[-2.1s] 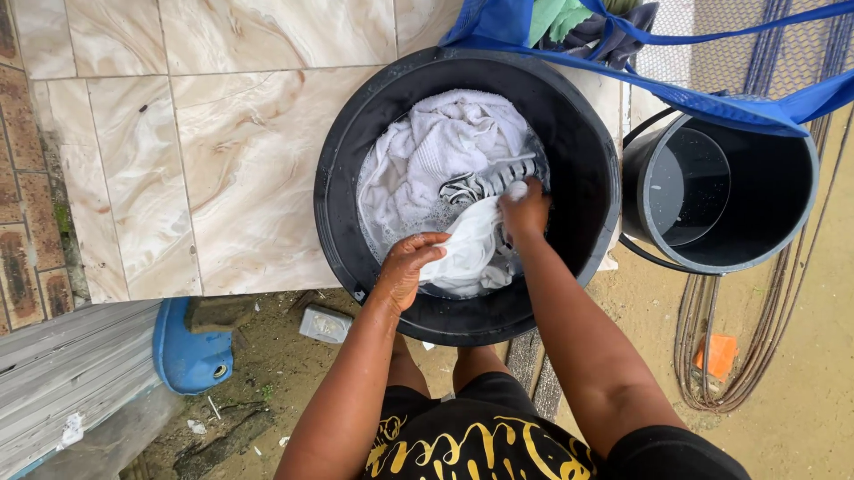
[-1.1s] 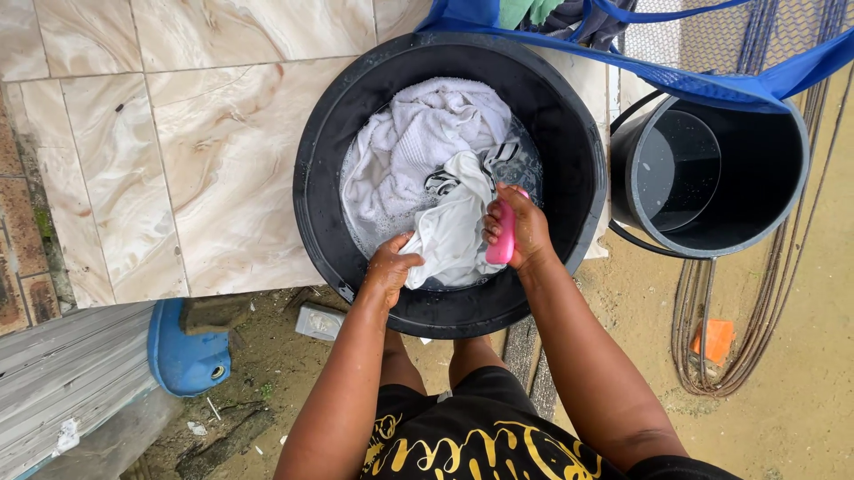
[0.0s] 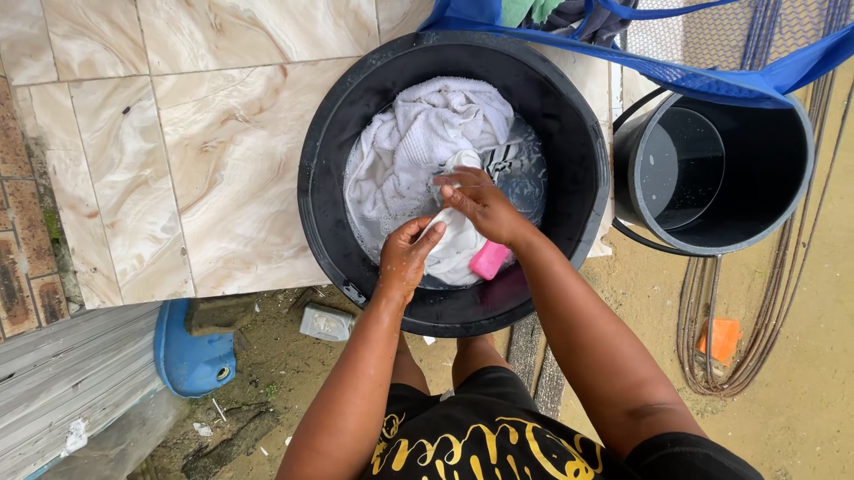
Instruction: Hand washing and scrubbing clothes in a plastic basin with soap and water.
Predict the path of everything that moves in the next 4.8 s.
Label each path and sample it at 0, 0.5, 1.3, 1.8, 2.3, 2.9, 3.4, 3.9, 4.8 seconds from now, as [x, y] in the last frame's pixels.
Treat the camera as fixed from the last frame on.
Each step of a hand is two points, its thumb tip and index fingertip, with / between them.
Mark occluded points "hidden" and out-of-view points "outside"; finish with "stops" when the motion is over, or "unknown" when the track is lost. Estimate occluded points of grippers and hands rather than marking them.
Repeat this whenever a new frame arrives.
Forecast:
small white garment: [454, 240] [452, 218] [449, 244] [446, 275] [478, 233] [467, 247] [462, 272] [462, 257] [445, 273]
left hand: [442, 230]/[445, 222] [411, 224]/[437, 229] [411, 223]/[427, 226] [427, 235]/[445, 226] [439, 252]/[434, 255] [449, 230]/[454, 233] [411, 251]/[432, 236] [449, 224]/[464, 227] [425, 238]/[443, 236]
right hand: [445, 193]/[438, 198] [409, 235]/[425, 250] [409, 251]/[411, 253] [422, 231]/[427, 232] [506, 171]/[511, 192] [473, 229]/[476, 224] [439, 203]/[459, 223] [467, 250]/[483, 239] [429, 224]/[437, 227]

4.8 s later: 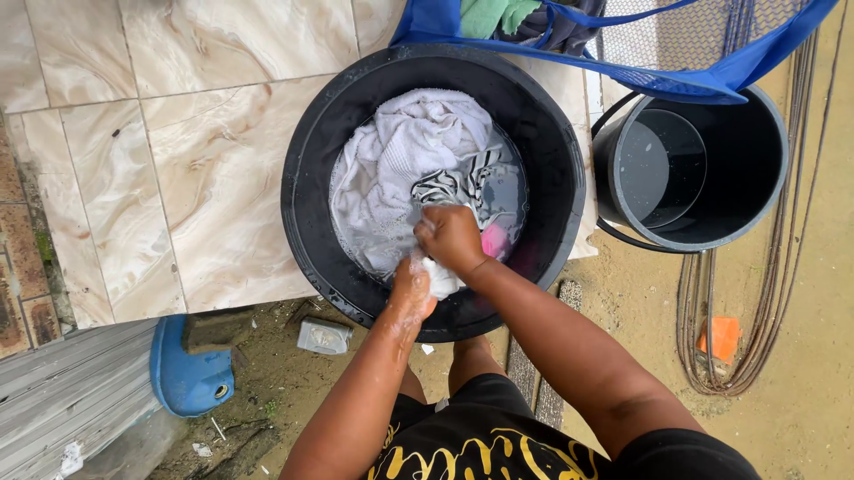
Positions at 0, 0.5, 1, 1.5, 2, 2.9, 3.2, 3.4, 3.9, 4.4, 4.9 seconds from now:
small white garment: [438, 273] [440, 252] [442, 236] [442, 233] [465, 229] [457, 254] [452, 228] [456, 266] [440, 235] [458, 259] [440, 246]
left hand: [417, 240]/[434, 238] [412, 223]/[425, 233] [428, 237]/[436, 240] [410, 245]/[390, 225] [433, 230]/[434, 218] [430, 227]/[443, 232] [424, 235]/[451, 235] [427, 249]/[450, 245] [408, 256]/[431, 245] [438, 250]/[458, 245] [402, 234]/[447, 228]
right hand: [419, 225]/[427, 228] [438, 235]/[438, 221] [459, 222]/[452, 215] [480, 219]/[474, 192] [494, 178]/[490, 182] [457, 239]/[456, 243] [415, 252]/[422, 258] [440, 219]/[456, 238] [413, 242]/[425, 250] [445, 189]/[449, 190] [480, 207]/[469, 210]

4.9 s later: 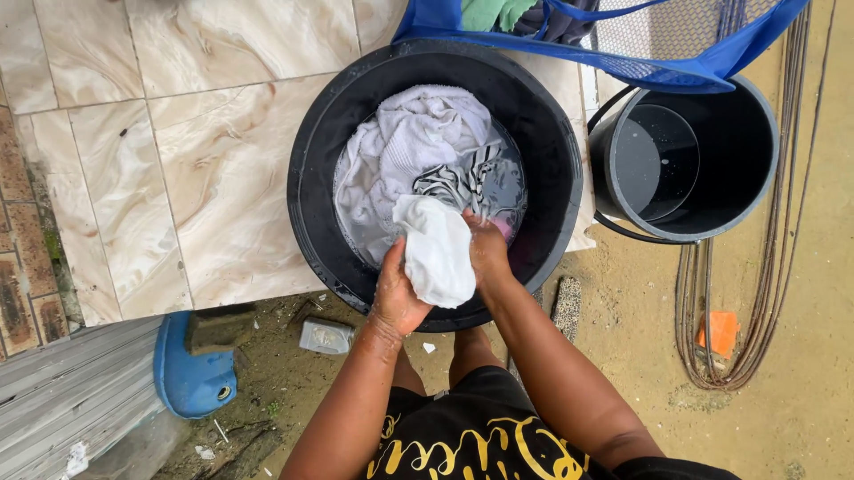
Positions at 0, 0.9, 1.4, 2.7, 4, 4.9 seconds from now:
small white garment: [436, 251] [436, 235] [415, 204] [416, 232] [414, 223] [442, 242]
pink soap bar: [502, 228] [502, 228] [502, 228] [376, 272] [389, 294] [488, 218]
left hand: [397, 239]/[441, 233] [384, 226]/[387, 213] [367, 232]/[353, 219] [390, 250]/[419, 244] [391, 252]/[411, 244] [436, 240]/[427, 198]
right hand: [475, 212]/[465, 215] [499, 183]/[486, 197] [488, 223]/[477, 209] [374, 284]/[402, 252] [371, 291]/[387, 260] [436, 259]/[433, 243]

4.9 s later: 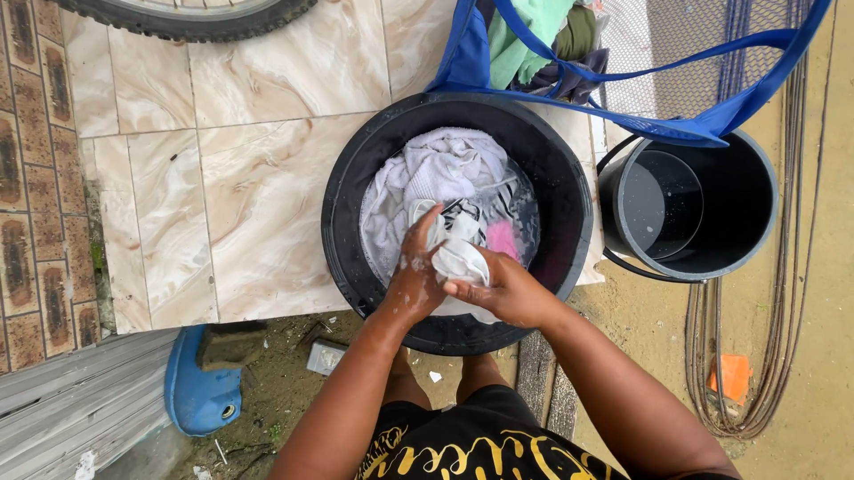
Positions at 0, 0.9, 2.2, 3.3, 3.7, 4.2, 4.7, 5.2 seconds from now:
small white garment: [459, 264] [450, 278] [452, 285] [450, 266] [455, 283] [474, 267] [467, 266] [457, 273]
left hand: [453, 262]/[446, 222] [421, 254]/[440, 262] [424, 255]/[439, 258] [426, 247]/[437, 249] [436, 252]/[448, 252] [446, 254]/[465, 257] [445, 270]/[460, 270] [445, 223]/[467, 236]
right hand: [453, 278]/[451, 264] [413, 287]/[412, 281] [415, 290]/[423, 289] [447, 235]/[445, 241] [438, 248]/[441, 237] [484, 221]/[475, 223] [408, 325]/[419, 321] [507, 232]/[481, 227]

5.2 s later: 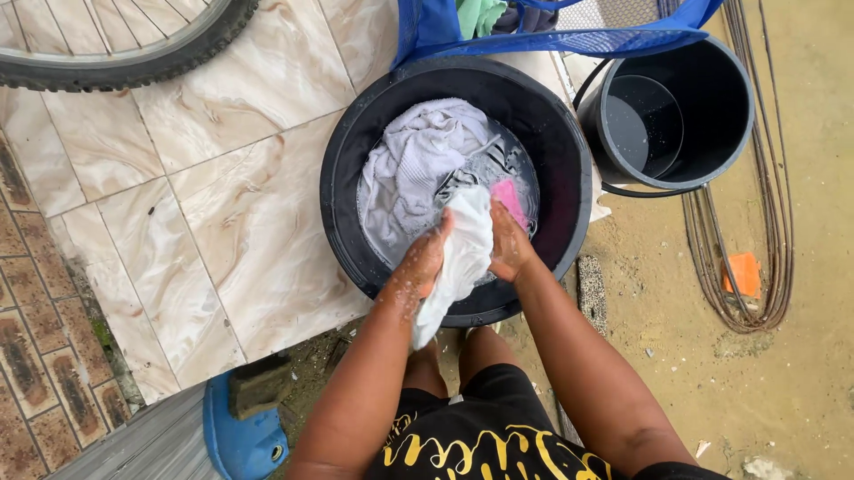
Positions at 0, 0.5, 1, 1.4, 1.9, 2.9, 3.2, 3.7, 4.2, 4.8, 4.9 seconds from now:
small white garment: [458, 256] [446, 239] [490, 234] [473, 265] [483, 253] [476, 235] [470, 241] [462, 267] [476, 243] [461, 245] [461, 262]
left hand: [432, 211]/[457, 217] [420, 230]/[404, 195] [449, 228]/[450, 213] [425, 245]/[443, 241] [469, 241]/[474, 239] [420, 210]/[425, 220] [420, 229]/[434, 236] [447, 246]/[459, 242] [428, 234]/[444, 242] [464, 235]/[474, 239] [463, 237]/[471, 242]
right hand: [496, 204]/[470, 205] [512, 244]/[514, 221] [500, 183]/[508, 181] [452, 205]/[470, 215] [445, 315]/[462, 317] [514, 217]/[516, 217] [412, 272]/[422, 274] [444, 210]/[456, 225] [421, 273]/[442, 277] [451, 250]/[468, 224] [455, 228]/[466, 210]

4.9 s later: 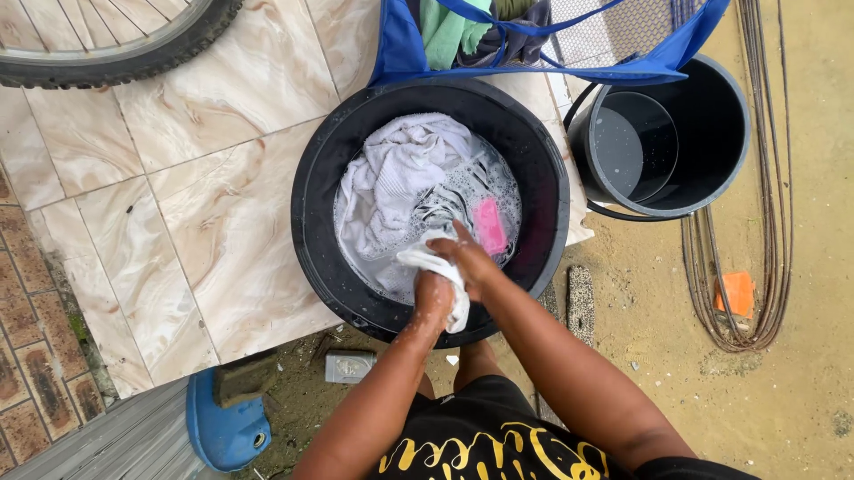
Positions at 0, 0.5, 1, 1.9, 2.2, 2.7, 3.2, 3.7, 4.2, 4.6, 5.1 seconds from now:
small white garment: [442, 273] [424, 267] [438, 254] [443, 264] [455, 249] [455, 255] [441, 265] [449, 266] [443, 257] [453, 281] [462, 256]
left hand: [443, 249]/[453, 252] [409, 224]/[429, 232] [401, 221]/[428, 225] [419, 261]/[441, 255] [437, 215]/[451, 225] [430, 252]/[427, 234] [419, 233]/[435, 232] [426, 246]/[443, 244] [433, 241]/[454, 247] [444, 241]/[462, 245] [427, 250]/[440, 254]
right hand: [434, 240]/[448, 220] [442, 280]/[430, 254] [496, 233]/[478, 232] [420, 279]/[440, 290] [448, 249]/[440, 210] [488, 249]/[484, 225] [414, 283]/[418, 280] [434, 226]/[442, 239] [425, 262]/[436, 265] [405, 349]/[415, 348] [495, 239]/[501, 242]

